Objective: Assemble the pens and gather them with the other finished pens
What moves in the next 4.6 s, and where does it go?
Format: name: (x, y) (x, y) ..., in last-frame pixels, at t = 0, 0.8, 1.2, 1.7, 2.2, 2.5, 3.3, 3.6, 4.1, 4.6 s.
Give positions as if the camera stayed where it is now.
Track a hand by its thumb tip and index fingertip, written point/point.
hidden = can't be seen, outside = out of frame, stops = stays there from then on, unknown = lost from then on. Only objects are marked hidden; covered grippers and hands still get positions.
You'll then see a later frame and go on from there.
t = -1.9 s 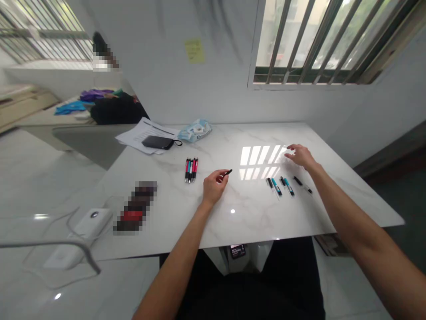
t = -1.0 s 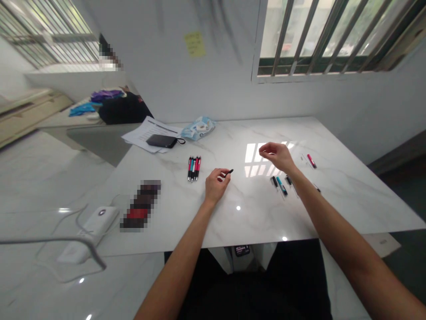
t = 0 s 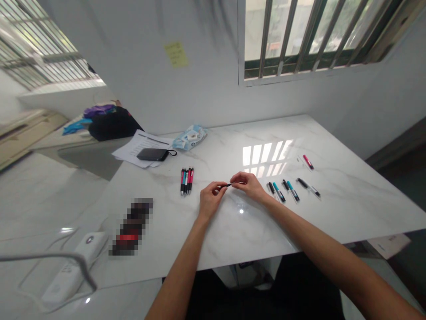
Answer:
red pen barrel: (308, 162) (308, 162) (308, 162) (308, 162) (308, 162) (308, 162) (308, 162) (308, 162) (307, 161) (246, 180)
black pen grip section: (226, 185) (225, 187) (225, 187) (225, 187) (225, 187) (225, 187) (226, 186) (218, 183) (218, 181) (227, 184)
left hand: (227, 187)/(227, 185) (225, 189)/(225, 187) (225, 188)/(225, 188) (225, 189)/(226, 188) (225, 189)/(224, 188) (225, 188)/(224, 187) (227, 187)/(223, 185) (216, 182)/(216, 178) (222, 184)/(219, 177) (231, 187)/(230, 183)
right hand: (232, 186)/(232, 183) (230, 186)/(231, 183) (230, 186)/(231, 183) (229, 186)/(230, 186) (229, 186)/(230, 185) (230, 185)/(230, 184) (229, 183)/(233, 193) (244, 173)/(248, 180) (308, 162)/(310, 161) (246, 181)/(247, 177)

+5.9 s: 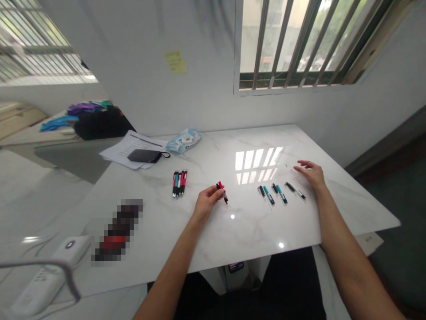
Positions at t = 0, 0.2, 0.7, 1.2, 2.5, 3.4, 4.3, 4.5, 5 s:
thin ink refill: (292, 168) (292, 168) (292, 168) (292, 168) (292, 168) (292, 168) (292, 168) (292, 168) (277, 163)
right hand: (294, 167)/(298, 163) (292, 168)/(294, 166) (302, 163)/(301, 162) (289, 166)/(289, 165) (224, 184)/(228, 183) (287, 165)/(289, 159) (218, 196)/(221, 194) (219, 198)/(221, 200) (272, 161)/(271, 162)

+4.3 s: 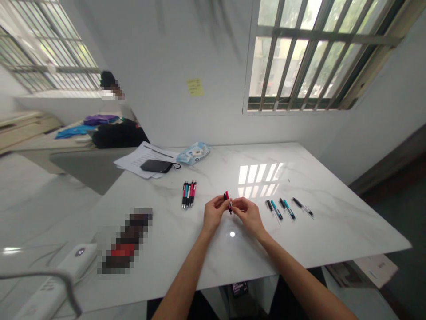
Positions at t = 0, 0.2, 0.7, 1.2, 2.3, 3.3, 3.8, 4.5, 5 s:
thin ink refill: (291, 180) (291, 180) (285, 177) (276, 173) (242, 187) (242, 194) (242, 199) (237, 193) (233, 196)
right hand: (229, 207)/(231, 204) (230, 209)/(232, 210) (280, 175)/(278, 175) (274, 172)/(273, 173) (235, 195)/(236, 191) (235, 194)/(237, 196) (242, 191)/(244, 182) (240, 182)/(243, 174) (226, 205)/(228, 196)

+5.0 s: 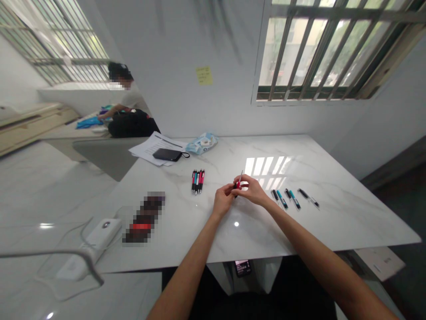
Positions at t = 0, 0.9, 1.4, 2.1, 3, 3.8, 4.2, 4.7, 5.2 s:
red pen barrel: (238, 186) (230, 184) (229, 185) (232, 188) (234, 189) (238, 191) (240, 193) (236, 200) (221, 187)
black pen grip section: (236, 186) (253, 165) (253, 172) (245, 182) (247, 184) (249, 188) (250, 192) (245, 205) (229, 194)
left hand: (242, 189)/(240, 187) (233, 186)/(233, 183) (233, 187)/(232, 184) (236, 188)/(237, 186) (239, 190)/(239, 187) (241, 191)/(241, 189) (243, 195)/(243, 194) (227, 182)/(226, 175) (194, 175)/(193, 169)
right hand: (233, 191)/(235, 183) (251, 167)/(246, 164) (253, 174)/(246, 170) (243, 183)/(241, 182) (249, 183)/(253, 188) (250, 187)/(255, 193) (252, 191)/(252, 193) (246, 206)/(246, 206) (229, 196)/(227, 186)

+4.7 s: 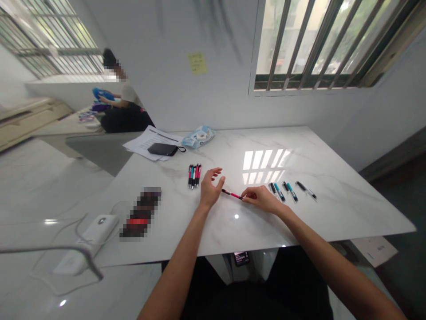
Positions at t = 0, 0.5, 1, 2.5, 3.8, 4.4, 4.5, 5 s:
red pen barrel: (232, 194) (217, 182) (205, 172) stops
black pen grip section: (242, 198) (225, 188) (207, 181) hidden (204, 182) stops
black pen grip section: (272, 188) (272, 188) (272, 188) (271, 185) (237, 186) (239, 188) stops
left hand: (223, 176)/(221, 169) (189, 169)/(189, 164) (192, 173)/(192, 167) (223, 177)/(225, 171) (240, 188)/(241, 186) (241, 190)/(241, 189) stops
right hand: (243, 200)/(243, 200) (225, 189)/(224, 180) (206, 180)/(208, 171) (273, 188)/(265, 178) (268, 180)/(265, 179) (245, 188)/(246, 183) (244, 188)/(246, 184) (245, 186)/(245, 188)

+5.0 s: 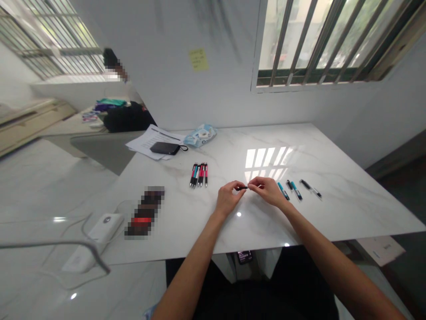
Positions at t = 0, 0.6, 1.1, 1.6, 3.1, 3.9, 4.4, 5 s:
teal pen barrel: (284, 191) (284, 191) (284, 191) (284, 191) (246, 188) (249, 190) stops
left hand: (245, 190)/(245, 188) (247, 191)/(247, 189) (248, 189)/(247, 187) (243, 181)/(241, 182) (248, 186)/(247, 183) (252, 193)/(252, 190) stops
right hand: (248, 185)/(248, 187) (250, 187)/(253, 194) (250, 184)/(253, 195) (278, 191)/(270, 179) (280, 192)/(279, 191) (255, 187)/(253, 187) (281, 194)/(283, 192) (279, 185)/(279, 185)

